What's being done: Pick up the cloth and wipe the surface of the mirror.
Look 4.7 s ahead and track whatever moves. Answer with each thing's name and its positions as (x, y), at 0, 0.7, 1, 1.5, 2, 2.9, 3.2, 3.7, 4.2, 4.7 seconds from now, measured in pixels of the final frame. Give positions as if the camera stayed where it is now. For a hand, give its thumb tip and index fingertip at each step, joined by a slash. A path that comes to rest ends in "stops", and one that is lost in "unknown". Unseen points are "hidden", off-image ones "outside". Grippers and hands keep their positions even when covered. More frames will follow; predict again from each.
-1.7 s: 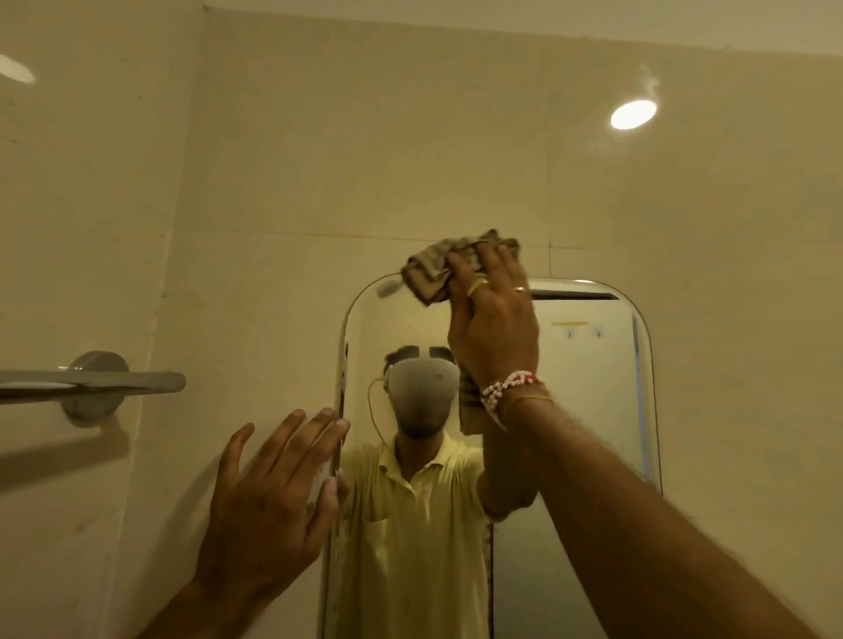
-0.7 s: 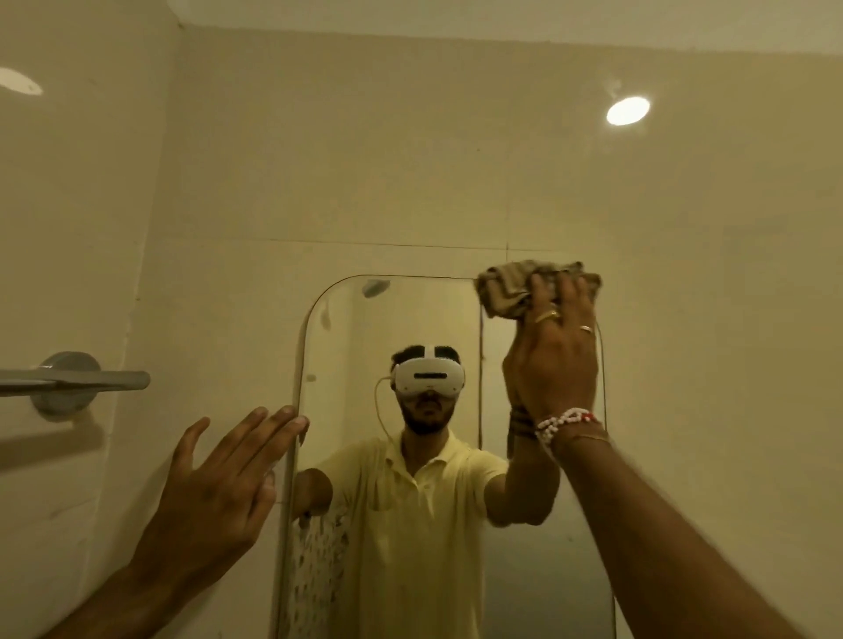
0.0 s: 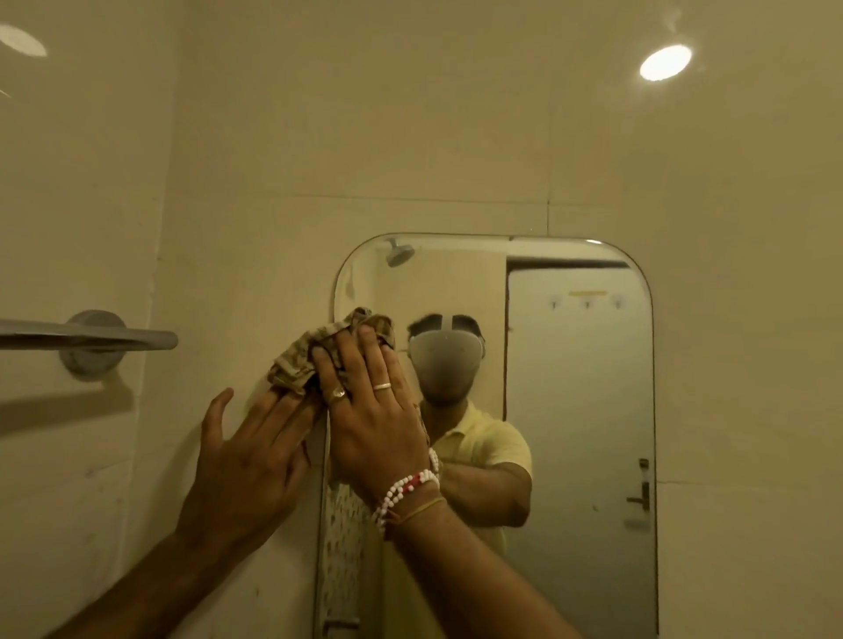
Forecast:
striped beige and brown cloth: (329, 348) (625, 301) (471, 314) (347, 381) (622, 358) (330, 422) (345, 579) (422, 637) (561, 564) (572, 258)
left hand: (295, 440)/(311, 391) (300, 438)/(319, 378) (308, 426)/(317, 377) (304, 448)/(290, 384) (347, 463)/(326, 397) (315, 507)/(293, 441) (315, 579)/(293, 504) outside/(349, 559) (438, 624)/(407, 535) (392, 515)/(354, 458)
right hand: (328, 399)/(323, 344) (607, 333)/(635, 301) (454, 361)/(474, 310) (364, 416)/(371, 370) (609, 394)/(634, 359) (332, 483)/(320, 433) outside/(300, 625) outside (562, 613)/(564, 565) (580, 288)/(581, 250)

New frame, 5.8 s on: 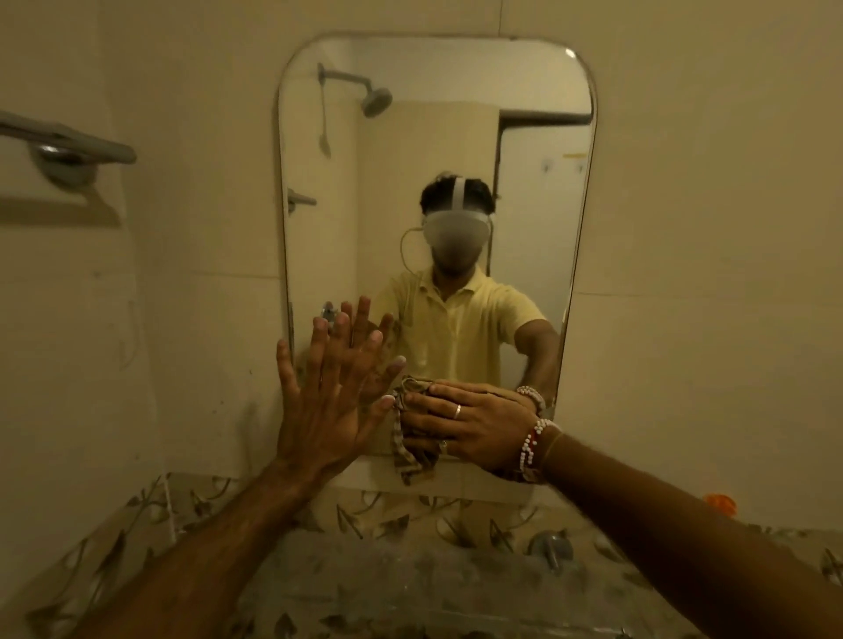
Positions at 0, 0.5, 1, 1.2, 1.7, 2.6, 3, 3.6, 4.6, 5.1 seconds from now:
striped beige and brown cloth: (416, 428) (421, 118) (381, 189) (348, 327) (318, 432) (277, 214) (298, 419) (436, 412) (601, 418) outside
left hand: (390, 389)/(368, 329) (391, 175)/(368, 96) (341, 269)/(313, 205) (333, 360)/(312, 302) (312, 340)/(294, 283) (263, 276)/(239, 223) (266, 415)/(249, 363) (406, 425)/(387, 367) (554, 441)/(538, 375) outside
right hand: (439, 424)/(406, 410) (450, 158)/(415, 109) (413, 224)/(380, 185) (375, 353)/(340, 329) (346, 412)/(315, 394) (298, 255)/(265, 221) (316, 451)/(287, 429) (458, 443)/(431, 414) (643, 456)/(621, 404) outside

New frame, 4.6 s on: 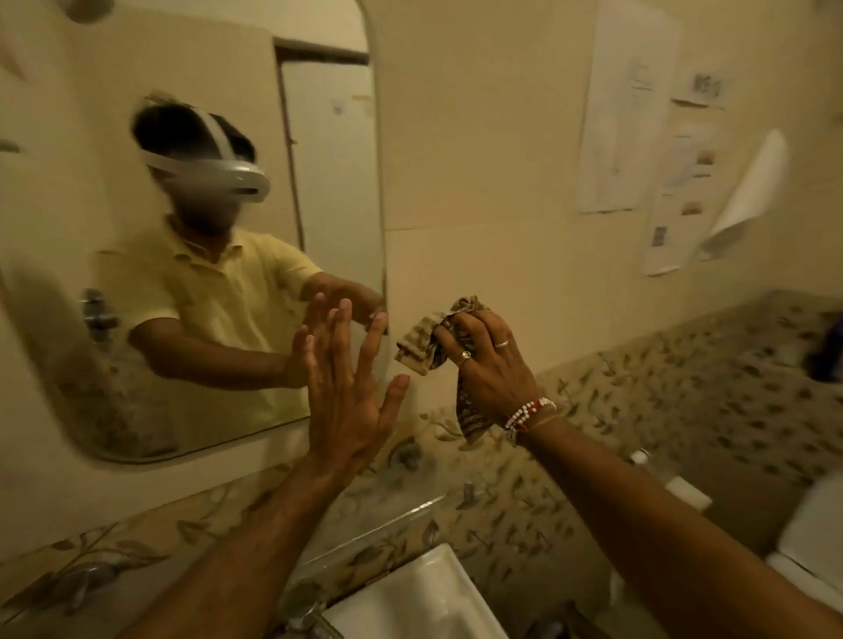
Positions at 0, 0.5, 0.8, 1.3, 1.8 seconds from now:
striped beige and brown cloth: (441, 340) (717, 457) (748, 562) outside outside
left hand: (411, 369)/(386, 316) (697, 475)/(675, 418) (728, 578)/(708, 524) outside outside
right hand: (475, 360)/(454, 323) (752, 493)/(738, 447) (775, 598)/(764, 554) outside outside

